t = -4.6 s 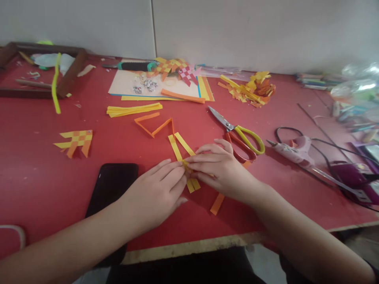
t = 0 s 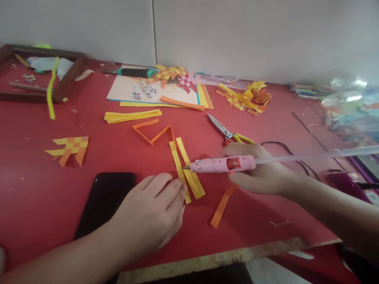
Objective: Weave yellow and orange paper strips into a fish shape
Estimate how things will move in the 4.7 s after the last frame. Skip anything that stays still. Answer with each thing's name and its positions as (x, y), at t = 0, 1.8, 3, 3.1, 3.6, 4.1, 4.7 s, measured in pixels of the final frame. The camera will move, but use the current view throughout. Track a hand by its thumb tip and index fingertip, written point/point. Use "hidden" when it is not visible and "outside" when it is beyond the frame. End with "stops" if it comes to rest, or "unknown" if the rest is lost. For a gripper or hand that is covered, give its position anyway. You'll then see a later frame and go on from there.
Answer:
pink hot glue gun: hidden (254, 130) (273, 150) stops
orange paper strip: (228, 194) (228, 194) (231, 207) (235, 212) (206, 197) (192, 181) (188, 186)
yellow paper strip: (179, 171) (179, 171) (179, 171) (179, 171) (179, 171) (179, 171) (170, 181)
left hand: (182, 204)/(186, 190) (180, 204)/(180, 197) (183, 186)/(180, 187) (197, 191)/(192, 185) (201, 190)/(196, 184) (174, 151)/(179, 151) (167, 169)/(174, 168)

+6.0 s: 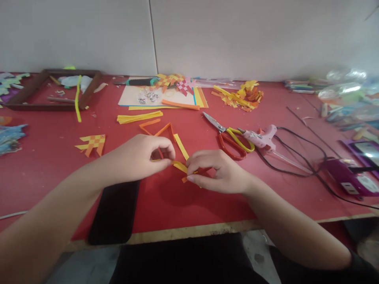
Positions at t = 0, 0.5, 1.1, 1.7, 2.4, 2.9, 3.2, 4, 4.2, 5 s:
orange paper strip: (185, 179) (187, 161) (180, 165) (188, 155) (183, 157) (185, 161) (184, 162) (185, 162) (186, 162) (185, 158)
yellow paper strip: (179, 166) (177, 141) (180, 154) (179, 157) (181, 157) (182, 161) (182, 163) (181, 162) (181, 161) (181, 159)
left hand: (169, 161)/(169, 163) (174, 142)/(168, 139) (178, 149)/(178, 147) (175, 145)/(174, 145) (178, 150)/(177, 151) (181, 154)/(180, 153) (181, 155)/(181, 154) (181, 155)/(180, 154) (180, 153)/(177, 141) (185, 160)/(179, 147)
right hand: (190, 177)/(189, 181) (190, 161)/(189, 164) (183, 165)/(182, 167) (189, 156)/(186, 152) (186, 160)/(187, 149) (186, 162)/(188, 149) (186, 164)/(187, 150) (187, 164)/(188, 150) (186, 162)/(189, 150) (185, 161)/(190, 161)

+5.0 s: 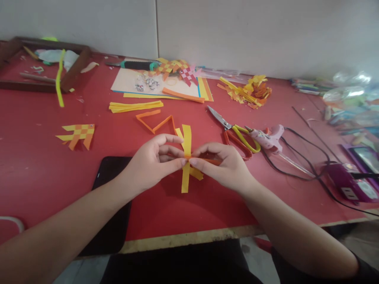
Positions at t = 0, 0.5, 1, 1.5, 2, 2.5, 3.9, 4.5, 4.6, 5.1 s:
orange paper strip: (188, 157) (190, 156) (190, 156) (189, 156) (204, 158) (198, 160) (197, 143) (193, 151) (193, 153) (210, 177)
yellow paper strip: (187, 159) (188, 156) (188, 157) (188, 153) (188, 156) (185, 152) (177, 142) (172, 152) (176, 155) (179, 173)
folded yellow paper strip: (195, 174) (195, 174) (195, 174) (195, 174) (195, 174) (195, 174) (196, 164) (205, 147) (206, 148) (200, 162)
left hand: (189, 160)/(181, 143) (189, 157)/(179, 142) (188, 157)/(178, 144) (188, 157)/(178, 145) (191, 160)/(181, 145) (191, 159)/(177, 151) (181, 147)/(174, 146) (186, 154)/(179, 150) (188, 157)/(181, 154) (185, 167)/(187, 169)
right hand: (189, 161)/(194, 161) (190, 159)/(193, 162) (189, 158)/(192, 163) (189, 158)/(192, 162) (189, 160)/(192, 164) (189, 163)/(192, 163) (189, 163)/(189, 159) (200, 148)/(201, 140) (200, 151)/(201, 139) (200, 164)/(196, 163)

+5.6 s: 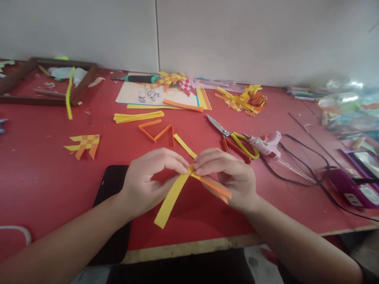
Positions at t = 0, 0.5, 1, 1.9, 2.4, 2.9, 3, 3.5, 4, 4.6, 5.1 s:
orange paper strip: (211, 185) (212, 189) (209, 178) hidden hidden (212, 172) (211, 170) (209, 168) (204, 161) (206, 166) (205, 168)
yellow paper strip: (181, 181) (180, 183) (179, 182) (190, 170) (188, 173) (184, 171) (184, 170) (187, 165) (187, 163) (188, 166) (187, 168)
folded yellow paper strip: (194, 172) (193, 176) (194, 161) (200, 158) (198, 159) (191, 157) (191, 157) (194, 153) (192, 152) (197, 154) (196, 155)
left hand: (187, 176)/(188, 176) (190, 177)/(194, 180) (183, 173)/(190, 178) (184, 171)/(186, 155) (191, 176)/(186, 155) (188, 174)/(181, 156) (188, 173)/(180, 156) (190, 169)/(181, 153) (192, 173)/(183, 153) (192, 171)/(184, 156) (190, 173)/(184, 158)
right hand: (200, 178)/(195, 177) (201, 181)/(192, 181) (222, 160)/(213, 157) (193, 174)/(202, 179) (192, 178)/(200, 182) (195, 170)/(197, 164) (196, 169)/(198, 161) (195, 169)/(203, 156) (197, 167)/(201, 146) (196, 169)/(199, 145) (195, 171)/(198, 143)

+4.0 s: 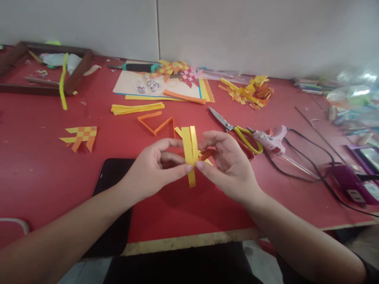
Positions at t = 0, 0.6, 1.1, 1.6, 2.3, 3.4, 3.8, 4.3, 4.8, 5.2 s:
orange paper strip: (207, 155) (208, 160) (208, 162) (211, 162) hidden hidden hidden hidden hidden hidden
yellow paper strip: (189, 157) (189, 160) (188, 162) (187, 162) (183, 162) (183, 165) (183, 164) (184, 168) stops
folded yellow paper strip: (194, 146) (200, 147) (198, 148) (194, 150) (191, 168) (192, 169) (192, 169) (192, 170) (192, 172) (194, 173)
left hand: (194, 168)/(184, 147) (193, 165)/(185, 150) (192, 167)/(185, 151) (192, 166)/(184, 153) (187, 160)/(178, 148) (189, 162)/(179, 151) (190, 163)/(179, 150) (190, 163)/(182, 148) (191, 163)/(182, 149) (180, 153)/(180, 143)
right hand: (199, 161)/(204, 139) (198, 164)/(202, 138) (197, 165)/(201, 136) (199, 161)/(204, 139) (199, 164)/(192, 168) (197, 162)/(193, 167) stops

